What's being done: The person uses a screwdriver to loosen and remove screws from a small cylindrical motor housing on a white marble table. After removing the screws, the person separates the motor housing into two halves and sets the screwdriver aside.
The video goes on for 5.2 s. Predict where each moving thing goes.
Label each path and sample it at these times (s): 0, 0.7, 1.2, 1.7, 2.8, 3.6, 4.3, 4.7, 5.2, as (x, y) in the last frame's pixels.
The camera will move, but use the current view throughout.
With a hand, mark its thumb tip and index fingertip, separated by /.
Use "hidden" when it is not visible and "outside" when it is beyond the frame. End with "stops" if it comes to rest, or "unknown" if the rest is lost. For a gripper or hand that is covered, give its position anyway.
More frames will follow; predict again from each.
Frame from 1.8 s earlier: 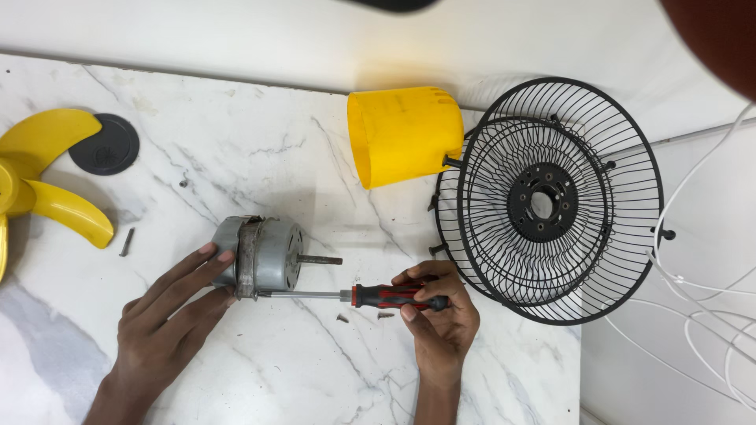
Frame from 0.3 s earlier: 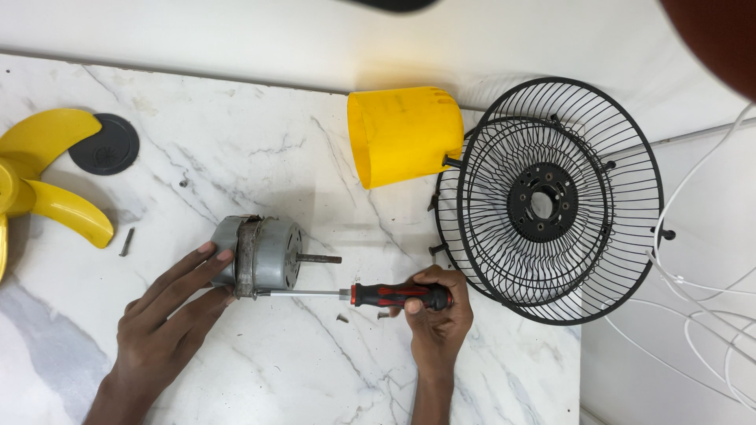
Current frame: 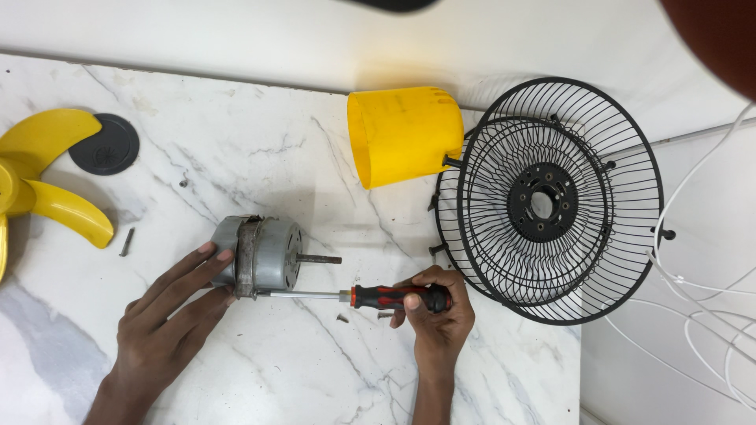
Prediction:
right hand: (408, 287)/(416, 275) (407, 305)/(422, 282) (411, 303)/(422, 279) (412, 289)/(426, 270) (443, 323)/(432, 283) (415, 299)/(425, 280) (405, 297)/(420, 272) (415, 293)/(423, 281) (410, 285)/(420, 275)

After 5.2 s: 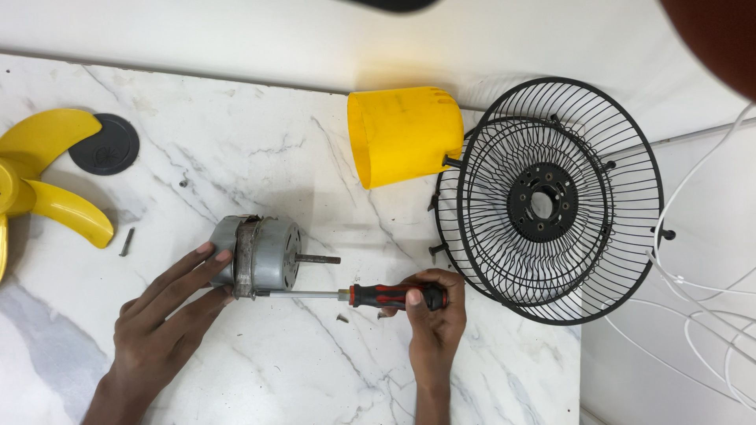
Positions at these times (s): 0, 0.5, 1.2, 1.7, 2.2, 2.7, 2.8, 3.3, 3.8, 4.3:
right hand: (410, 285)/(419, 275) (420, 302)/(424, 286) (413, 321)/(423, 310) (408, 295)/(411, 278) (412, 294)/(412, 281) (411, 319)/(424, 292) (411, 311)/(425, 289) (408, 303)/(426, 278) (404, 298)/(418, 275) (408, 295)/(417, 277)

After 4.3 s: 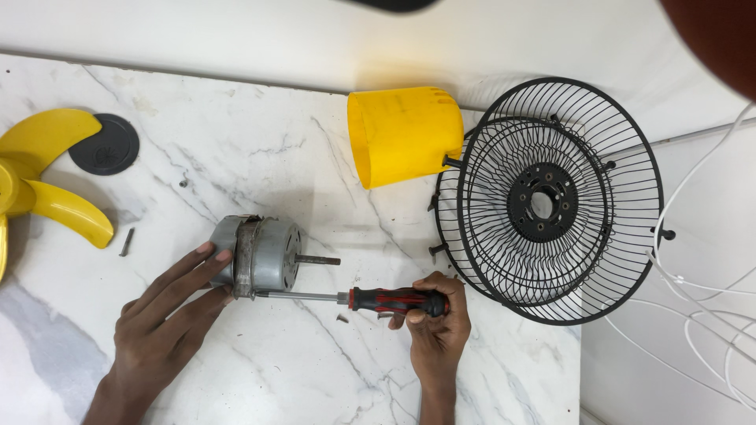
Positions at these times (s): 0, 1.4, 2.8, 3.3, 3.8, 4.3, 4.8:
right hand: (408, 295)/(417, 277) (406, 313)/(420, 289) (407, 289)/(415, 279) (413, 295)/(421, 276) (405, 311)/(422, 290) (407, 326)/(427, 298) (401, 308)/(413, 283)

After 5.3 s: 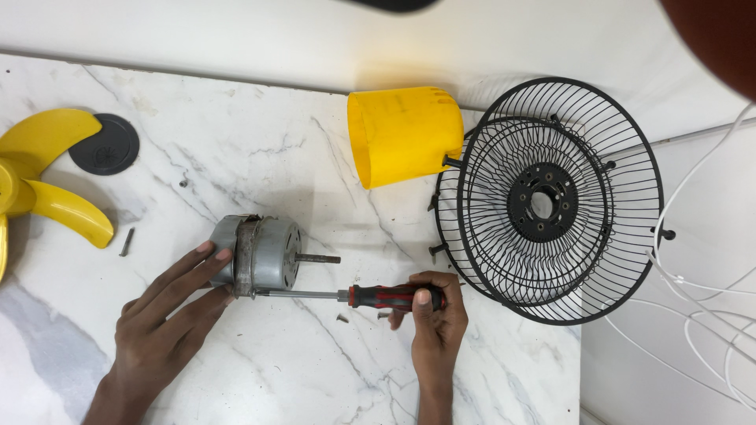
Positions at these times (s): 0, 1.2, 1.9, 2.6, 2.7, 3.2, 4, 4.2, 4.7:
right hand: (419, 289)/(414, 283) (426, 308)/(425, 287) (423, 317)/(429, 301) (430, 282)/(417, 277) (426, 308)/(424, 289) (424, 331)/(428, 308) (416, 317)/(425, 296) (413, 294)/(412, 279) (419, 280)/(413, 275)

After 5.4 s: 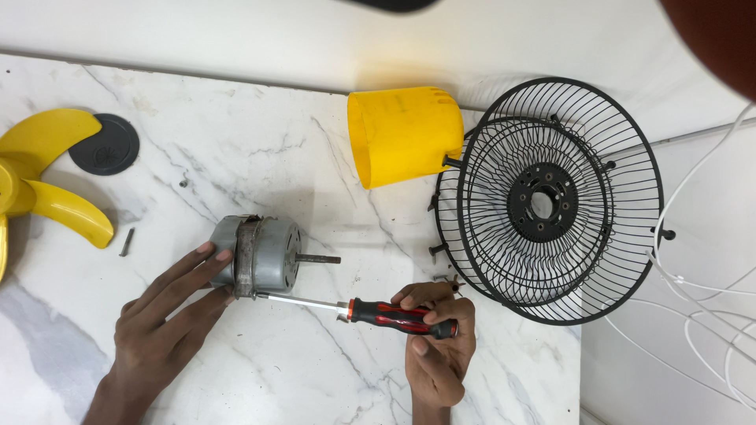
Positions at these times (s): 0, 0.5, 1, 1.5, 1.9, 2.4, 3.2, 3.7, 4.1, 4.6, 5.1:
red and black screwdriver: (358, 311) (357, 317) (358, 299) (358, 301) (357, 298) stops
right hand: (419, 334)/(429, 313) (422, 343)/(424, 319) (413, 313)/(423, 296) (412, 305)/(420, 290) (404, 299)/(413, 283) (411, 292)/(418, 275) (406, 290)/(414, 275) (408, 303)/(416, 286) (405, 304)/(417, 284) (406, 313)/(420, 289) (405, 301)/(416, 283)

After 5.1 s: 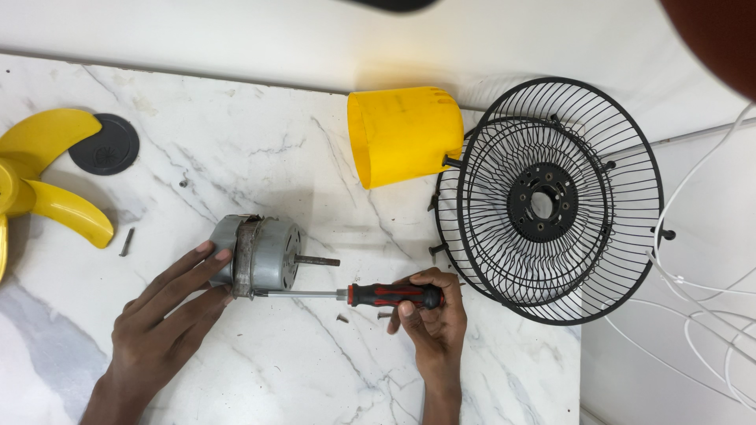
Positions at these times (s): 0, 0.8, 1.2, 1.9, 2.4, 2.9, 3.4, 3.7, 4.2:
red and black screwdriver: (357, 294) (357, 296) (357, 297) (356, 303) (356, 299) (357, 300) (357, 300) (356, 310) (357, 297)
right hand: (405, 301)/(416, 283) (404, 319)/(422, 293) (404, 321)/(423, 291) (409, 297)/(409, 289) (404, 294)/(410, 286) (414, 317)/(422, 290) (412, 298)/(419, 283) (413, 335)/(422, 311) (407, 309)/(423, 281)

